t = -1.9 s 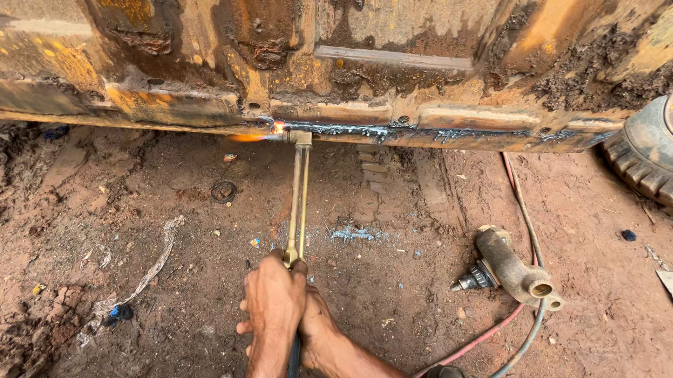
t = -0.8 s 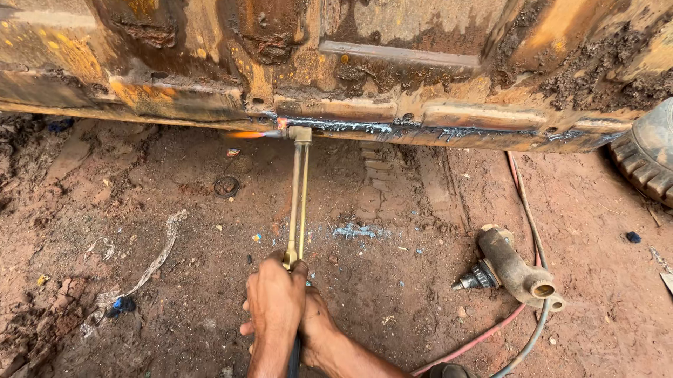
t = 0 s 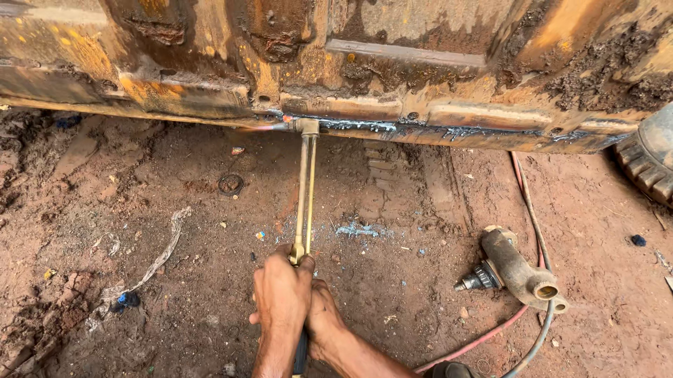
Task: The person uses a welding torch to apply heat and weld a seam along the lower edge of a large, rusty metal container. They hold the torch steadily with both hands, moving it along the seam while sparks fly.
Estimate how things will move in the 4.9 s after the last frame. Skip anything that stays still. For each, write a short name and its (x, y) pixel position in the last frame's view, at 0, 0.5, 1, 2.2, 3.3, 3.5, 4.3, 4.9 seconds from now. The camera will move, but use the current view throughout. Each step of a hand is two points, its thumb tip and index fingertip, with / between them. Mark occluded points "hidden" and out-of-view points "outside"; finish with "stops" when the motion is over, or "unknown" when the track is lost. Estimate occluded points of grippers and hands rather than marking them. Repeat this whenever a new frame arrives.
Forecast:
brass gas torch: (303, 227) (303, 212) (242, 245) (311, 224) stops
left hand: (303, 261)/(294, 254) (303, 254)/(292, 243) (259, 276)/(244, 273) (323, 268)/(309, 249) (320, 254)/(315, 253) stops
right hand: (289, 271)/(272, 288) (285, 278)/(276, 290) (258, 357)/(244, 334) (304, 296)/(313, 285) (315, 290)/(316, 284) (314, 294)/(314, 287) stops

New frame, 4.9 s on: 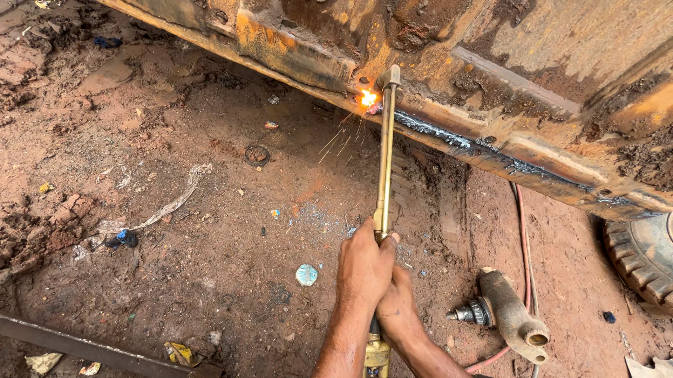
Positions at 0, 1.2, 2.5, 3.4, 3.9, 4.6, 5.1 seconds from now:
left hand: (394, 238)/(384, 237) (395, 238)/(384, 236) (393, 240)/(383, 239) (394, 241)/(380, 232) stops

